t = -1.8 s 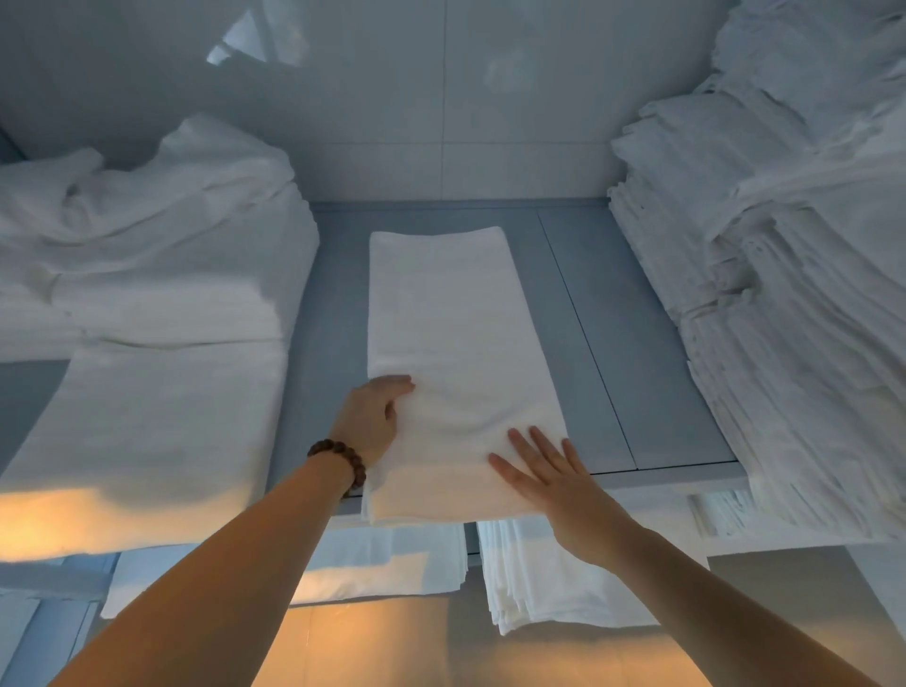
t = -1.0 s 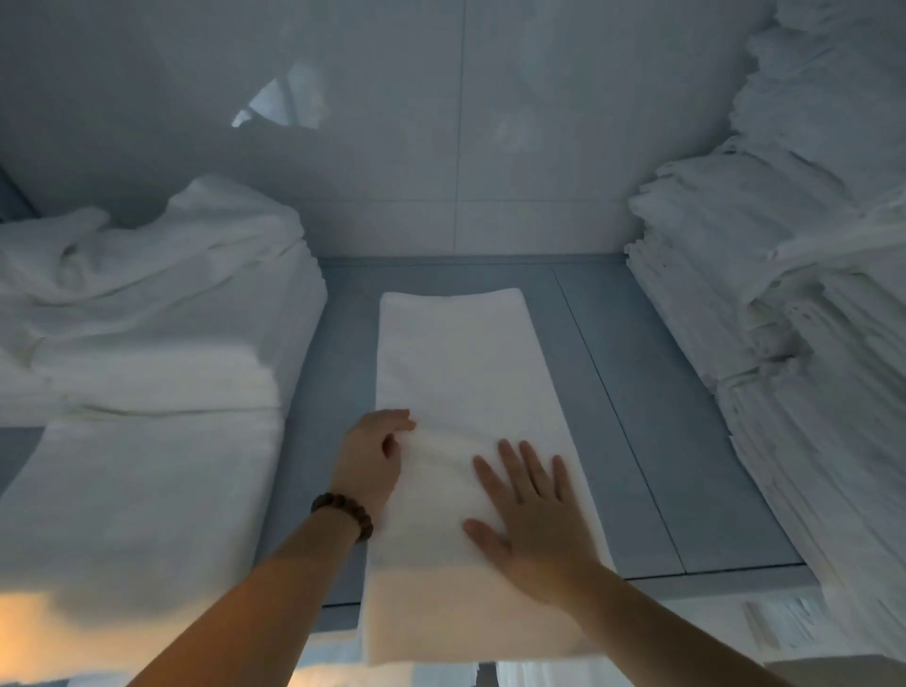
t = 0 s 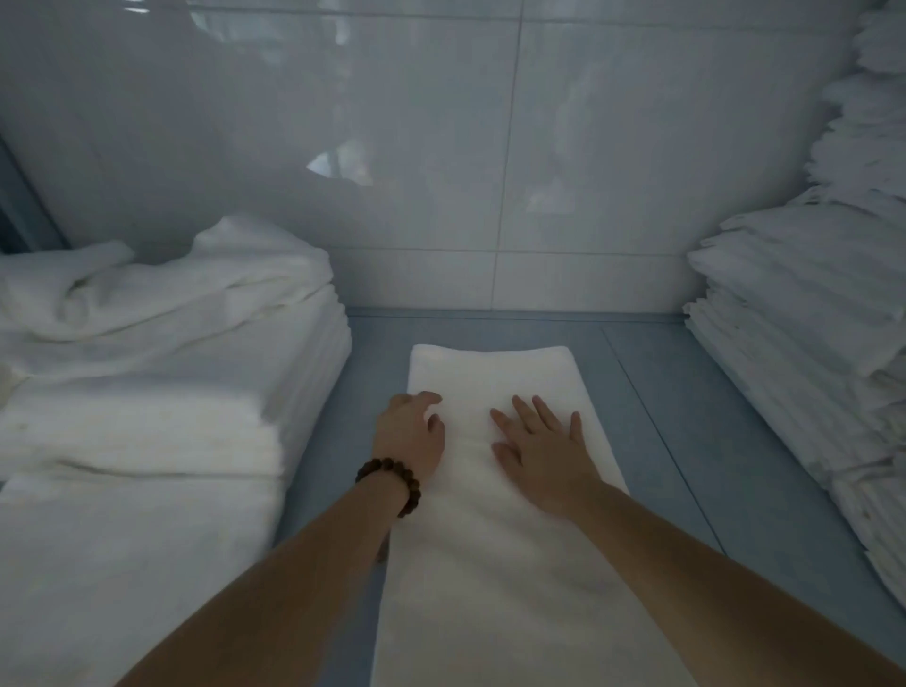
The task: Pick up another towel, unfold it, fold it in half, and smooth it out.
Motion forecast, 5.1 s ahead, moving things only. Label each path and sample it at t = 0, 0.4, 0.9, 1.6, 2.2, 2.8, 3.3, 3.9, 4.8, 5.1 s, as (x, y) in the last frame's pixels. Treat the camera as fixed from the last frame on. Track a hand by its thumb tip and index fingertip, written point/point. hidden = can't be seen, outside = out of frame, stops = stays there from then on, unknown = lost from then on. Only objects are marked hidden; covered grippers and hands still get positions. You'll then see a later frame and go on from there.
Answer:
white folded towel: (503, 517) (500, 497) (498, 488) (508, 503) (525, 552) (529, 557) (514, 500) (523, 515) (501, 525) (496, 517)
left hand: (431, 413)/(434, 397) (418, 391)/(427, 373) (444, 388)/(421, 360) (507, 470)/(496, 424) (495, 674)/(479, 586) outside/(507, 642) (510, 642)/(493, 558) (491, 684)/(472, 584) (491, 484)/(451, 430) (499, 492)/(455, 431)
right hand: (498, 437)/(494, 402) (499, 417)/(503, 383) (505, 384)/(508, 358) (515, 457)/(513, 420) (582, 678)/(578, 591) outside/(542, 637) (528, 639)/(528, 559) outside/(554, 604) (478, 470)/(450, 439) (502, 386)/(493, 359)

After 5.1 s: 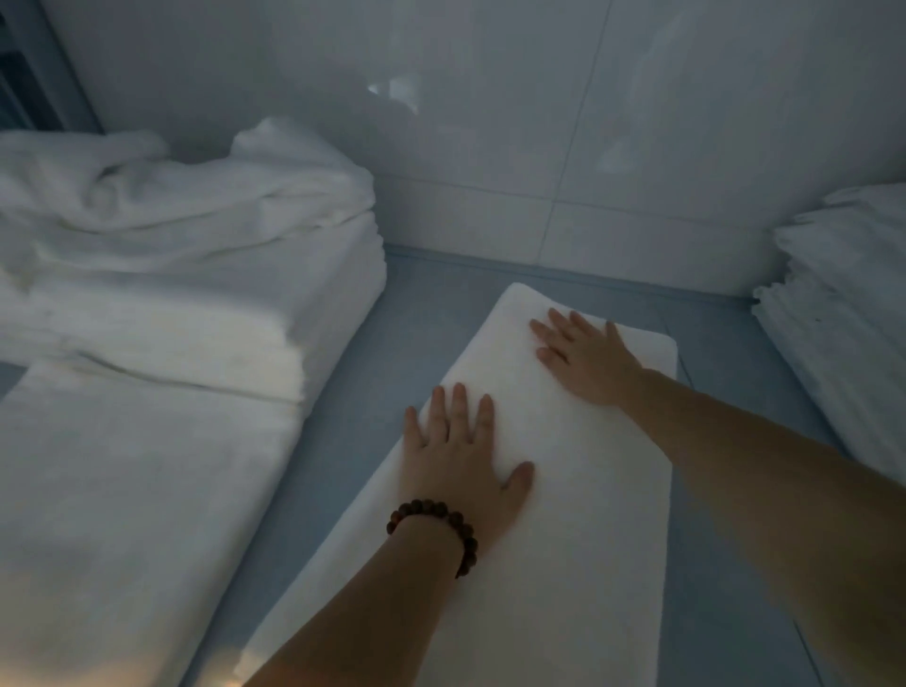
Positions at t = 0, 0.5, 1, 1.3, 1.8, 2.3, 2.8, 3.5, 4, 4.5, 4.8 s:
white folded towel: (517, 482) (517, 484) (527, 496) (529, 508) (519, 468) (521, 479) (529, 502) outside hidden hidden outside
left hand: (527, 456)/(487, 386) (528, 459)/(486, 389) (522, 460)/(487, 393) (504, 541)/(498, 460) (497, 584)/(496, 501) outside/(465, 572) outside/(476, 647) outside unknown
right hand: (541, 348)/(535, 318) (533, 387)/(522, 349) (584, 415)/(585, 376) (534, 510)/(547, 455) (513, 520)/(518, 459) (538, 667)/(554, 564) outside/(542, 684) outside unknown

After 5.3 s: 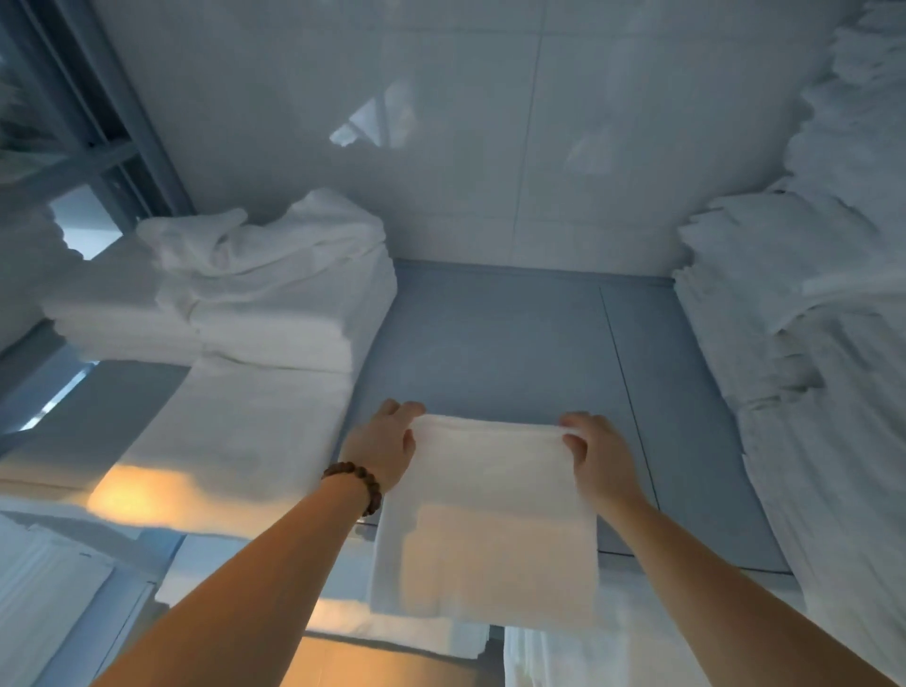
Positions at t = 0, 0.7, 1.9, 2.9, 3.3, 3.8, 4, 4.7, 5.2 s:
white folded towel: (488, 513) (488, 513) (483, 456) (482, 461) (484, 468) (490, 469) (449, 435) (191, 424) (225, 448)
left hand: (407, 428)/(423, 405) (476, 488)/(470, 441) (474, 471)/(467, 429) (422, 453)/(444, 436) (427, 456)/(444, 445) (413, 453)/(440, 435) (368, 431)/(394, 404) (87, 439)/(125, 402) (158, 456)/(169, 453)
right hand: (572, 437)/(563, 424) (486, 495)/(500, 448) (485, 475)/(498, 431) (530, 462)/(548, 429) (537, 472)/(550, 438) (557, 476)/(547, 443) (519, 451)/(510, 416) (263, 414)/(256, 371) (266, 435)/(283, 404)

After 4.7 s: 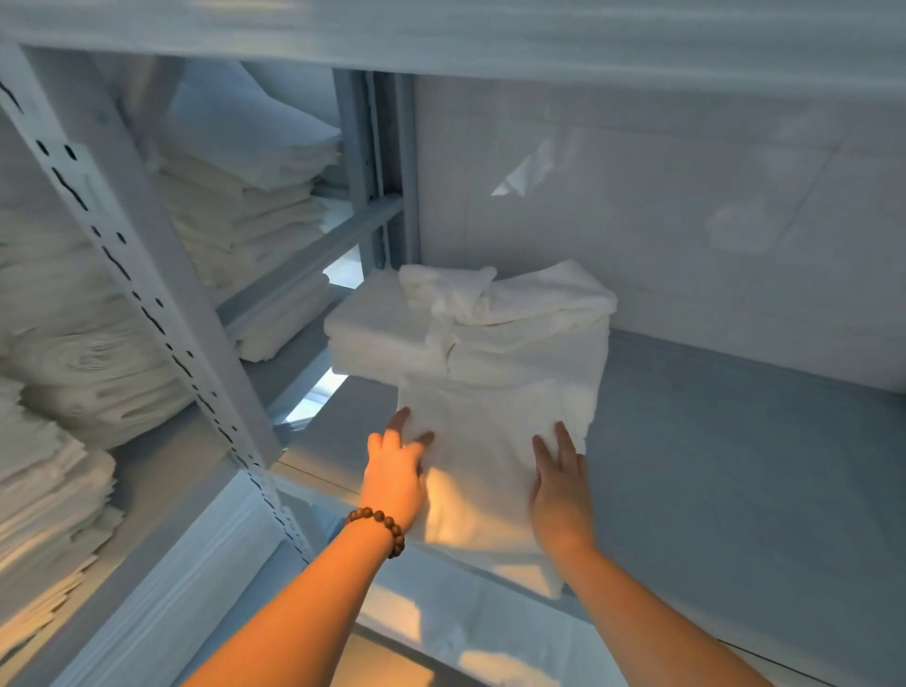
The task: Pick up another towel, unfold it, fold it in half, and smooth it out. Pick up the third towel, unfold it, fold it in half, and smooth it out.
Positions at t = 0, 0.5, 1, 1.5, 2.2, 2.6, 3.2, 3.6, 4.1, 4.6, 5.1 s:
white folded towel: (481, 465) (477, 485) (486, 476) (474, 473) stops
white crumpled towel: (507, 302) (507, 302) (507, 302) (507, 302) (514, 300) (604, 365) (817, 499) (819, 551) (800, 547) (804, 551) (853, 564)
left hand: (406, 460)/(430, 433) (434, 482)/(426, 478) (452, 432)/(435, 398) (474, 324)/(460, 279) (472, 294)/(474, 279) (561, 336)/(561, 320) (774, 450)/(762, 434) (759, 523)/(735, 490) (728, 567)/(713, 515) (764, 635)/(756, 603) (816, 519)/(815, 521)
right hand: (545, 471)/(537, 427) (525, 486)/(533, 457) (519, 436)/(531, 408) (515, 320)/(521, 283) (563, 302)/(560, 290) (682, 365)/(680, 346) outside outside (870, 592)/(864, 559) (789, 678)/(792, 661) (845, 533)/(831, 526)

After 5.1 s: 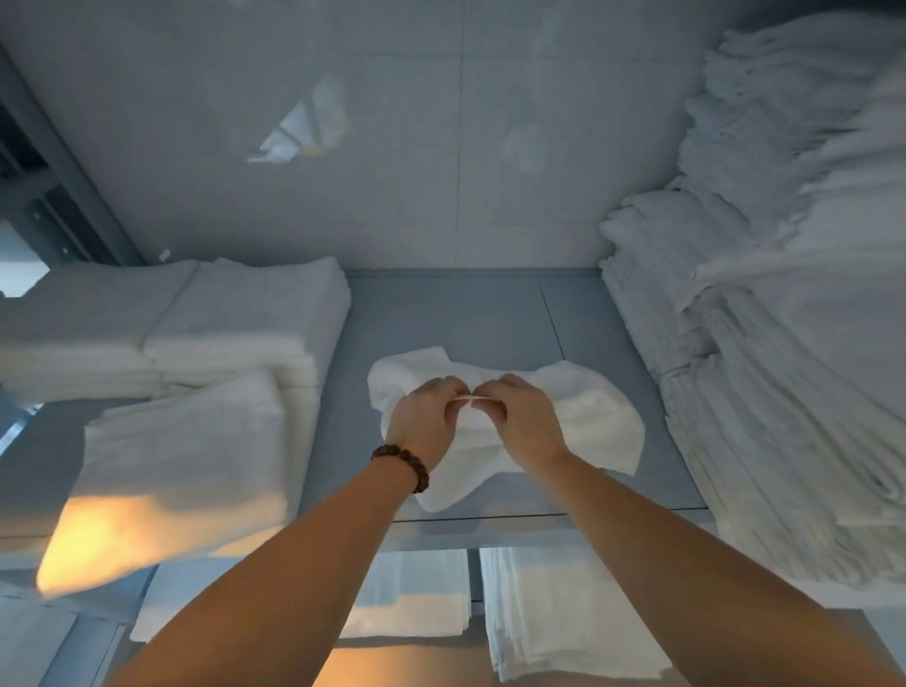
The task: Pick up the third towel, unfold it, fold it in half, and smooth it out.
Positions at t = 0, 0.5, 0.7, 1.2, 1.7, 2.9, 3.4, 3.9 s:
white crumpled towel: (503, 418) (514, 391) (515, 389) (521, 397) (505, 417) (542, 366) (523, 372) (503, 382)
left hand: (458, 393)/(464, 395) (416, 340)/(440, 324) (397, 345)/(423, 331) (399, 317)/(412, 319) (484, 320)/(492, 322) (406, 315)/(413, 325) (431, 289)/(439, 281) (469, 273)/(472, 277)
right hand: (477, 397)/(474, 394) (552, 309)/(551, 309) (578, 304)/(573, 304) (592, 303)/(591, 303) (490, 342)/(492, 338) (642, 266)/(640, 276) (562, 289)/(563, 291) (502, 335)/(507, 323)

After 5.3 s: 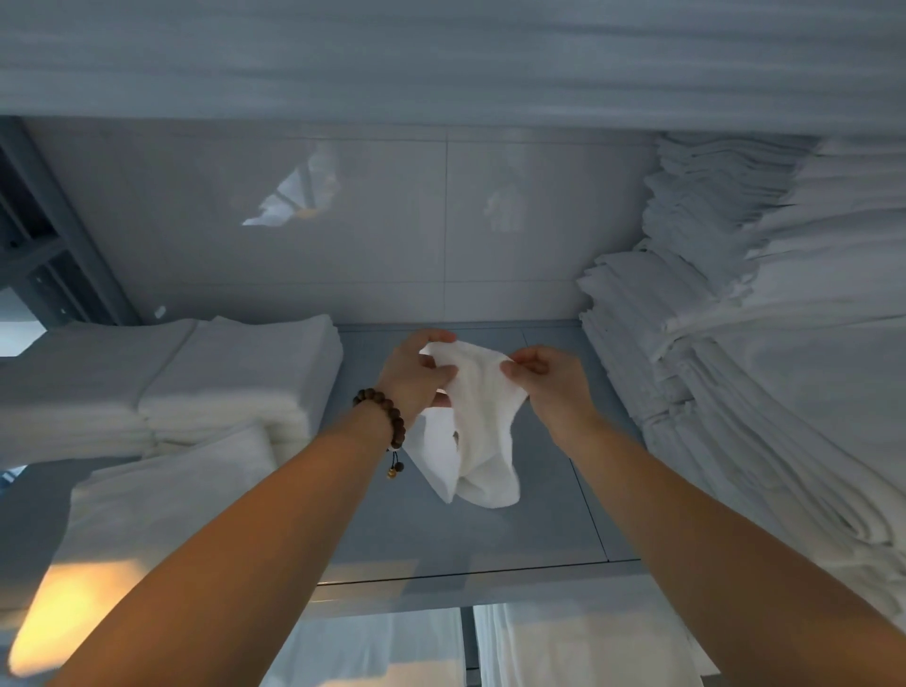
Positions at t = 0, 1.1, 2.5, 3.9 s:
white crumpled towel: (474, 422) (460, 435) (444, 439) outside
left hand: (452, 372)/(456, 342) (467, 383)/(476, 365) (389, 370)/(401, 359) (223, 473)/(281, 468)
right hand: (505, 368)/(507, 365) (469, 379)/(463, 365) (416, 384)/(430, 363) (391, 611)/(441, 612)

